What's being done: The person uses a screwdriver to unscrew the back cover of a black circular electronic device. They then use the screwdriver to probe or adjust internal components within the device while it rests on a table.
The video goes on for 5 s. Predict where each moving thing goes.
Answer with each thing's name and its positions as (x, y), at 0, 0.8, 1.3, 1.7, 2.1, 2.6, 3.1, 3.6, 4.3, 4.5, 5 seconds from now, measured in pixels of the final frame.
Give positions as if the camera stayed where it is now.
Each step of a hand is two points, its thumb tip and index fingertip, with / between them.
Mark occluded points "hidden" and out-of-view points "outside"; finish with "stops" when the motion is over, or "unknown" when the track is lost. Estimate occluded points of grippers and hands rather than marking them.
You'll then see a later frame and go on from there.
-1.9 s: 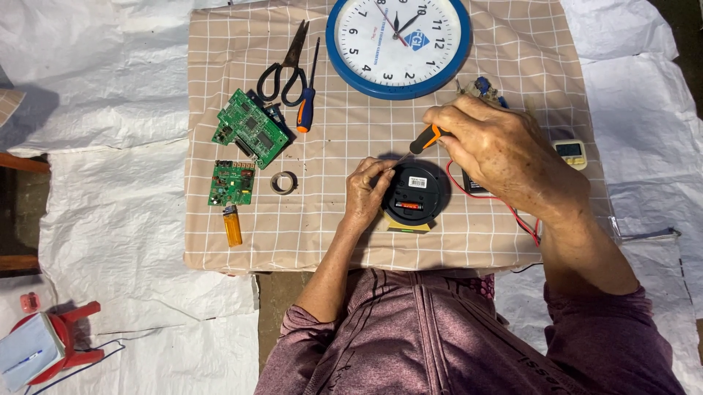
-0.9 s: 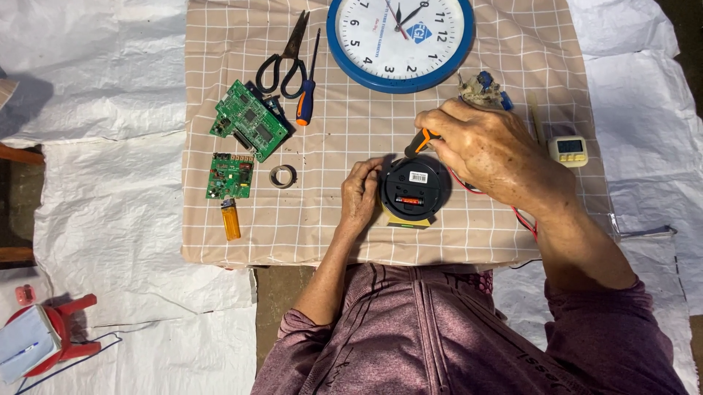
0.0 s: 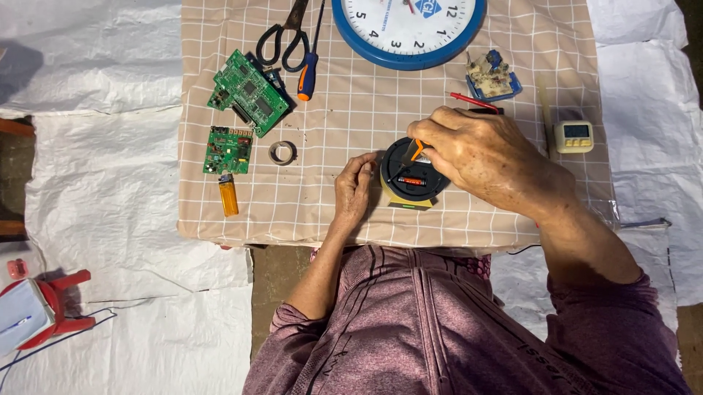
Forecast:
black and orange screwdriver: (412, 155) (405, 161) (406, 164) (405, 160) (398, 159) (392, 151) (387, 149) (395, 144) (399, 142) stops
left hand: (368, 168)/(374, 155) (365, 165)/(377, 154) (371, 164)/(378, 153) (412, 171)/(408, 157) (407, 167)/(404, 154) (399, 164)/(397, 158) (395, 167)/(393, 160) (404, 152)/(391, 130) (405, 146)/(402, 128) (404, 147)/(399, 132) (400, 149)/(396, 130)
right hand: (433, 149)/(417, 135) (415, 160)/(415, 146) (405, 166)/(413, 150) (401, 161)/(420, 150) (415, 152)/(408, 143) (446, 152)/(450, 137) (419, 151)/(421, 110) (392, 149)/(393, 125) (402, 141)/(389, 125) (397, 143)/(393, 123) (405, 140)/(396, 115)

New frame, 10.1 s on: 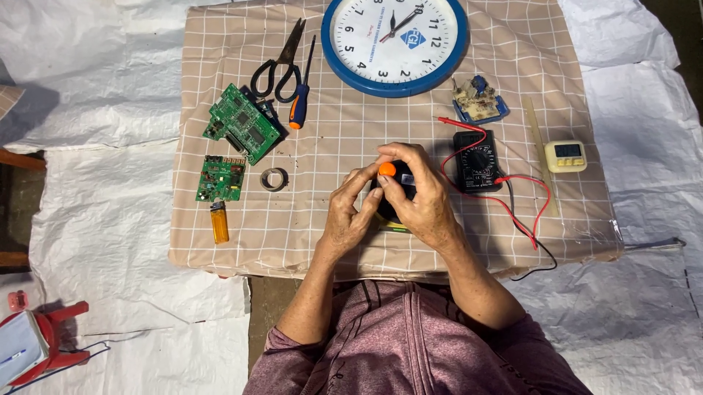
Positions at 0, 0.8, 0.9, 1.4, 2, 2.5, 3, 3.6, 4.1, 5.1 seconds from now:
right hand: (380, 173)/(381, 146) (384, 173)/(375, 150) (375, 179)/(378, 148) (378, 176)/(375, 152) (369, 184)/(381, 148) (372, 183)/(374, 148) (381, 179)/(381, 149) (383, 180)/(383, 155) (376, 186)/(388, 156) (390, 178)/(380, 158)

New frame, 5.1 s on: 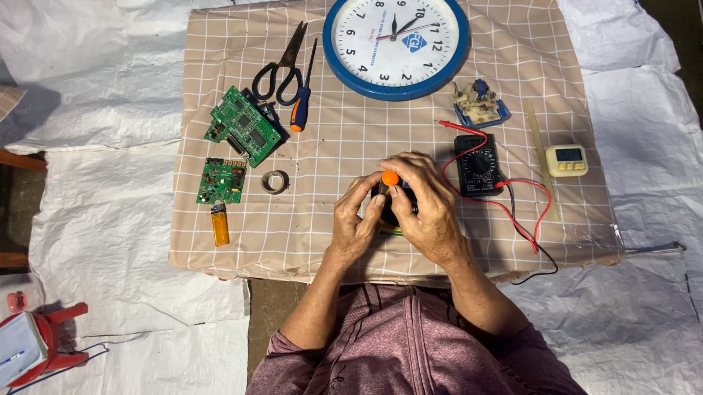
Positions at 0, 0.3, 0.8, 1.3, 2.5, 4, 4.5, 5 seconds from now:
right hand: (391, 180)/(381, 160) (373, 193)/(386, 157) (389, 181)/(381, 160) (378, 188)/(386, 157) (377, 188)/(384, 155) (374, 190)/(389, 154) (388, 179)/(382, 154) (386, 181)/(384, 155)

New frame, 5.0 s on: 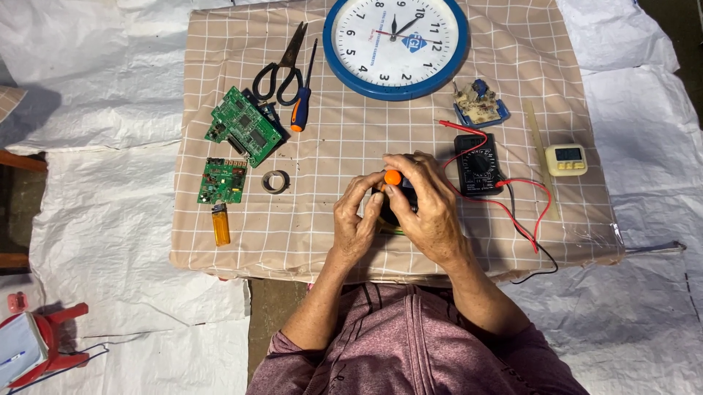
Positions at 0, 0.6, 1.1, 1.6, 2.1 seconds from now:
left hand: (380, 192)/(387, 175) (393, 199)/(388, 186) (379, 192)/(384, 181) (405, 227)/(374, 175) (398, 221)/(374, 166)
right hand: (386, 180)/(384, 155) (372, 190)/(390, 174) (384, 184)/(403, 160) (380, 181)/(393, 156) (403, 173)/(390, 163)

